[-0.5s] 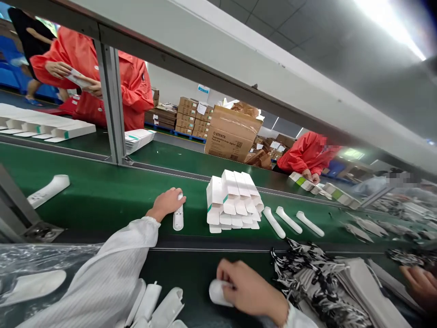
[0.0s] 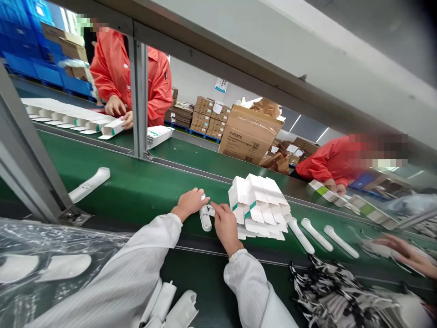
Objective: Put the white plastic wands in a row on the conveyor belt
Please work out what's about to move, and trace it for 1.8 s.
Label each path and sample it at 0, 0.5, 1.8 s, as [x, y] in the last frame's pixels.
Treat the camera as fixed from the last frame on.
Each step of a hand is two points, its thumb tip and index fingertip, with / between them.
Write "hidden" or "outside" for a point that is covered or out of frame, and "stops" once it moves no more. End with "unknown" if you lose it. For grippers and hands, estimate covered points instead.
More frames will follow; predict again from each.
white plastic wand: [205, 214] [212, 215] [237, 217]
white plastic wand: [89, 186] [89, 186] [160, 200]
small white plastic cover: [182, 311] [182, 311] [189, 299]
left hand: [208, 197]/[202, 197] [217, 200]/[210, 199] [159, 178]/[150, 183]
right hand: [218, 212]/[210, 204] [219, 231]/[215, 219] [193, 298]/[184, 291]

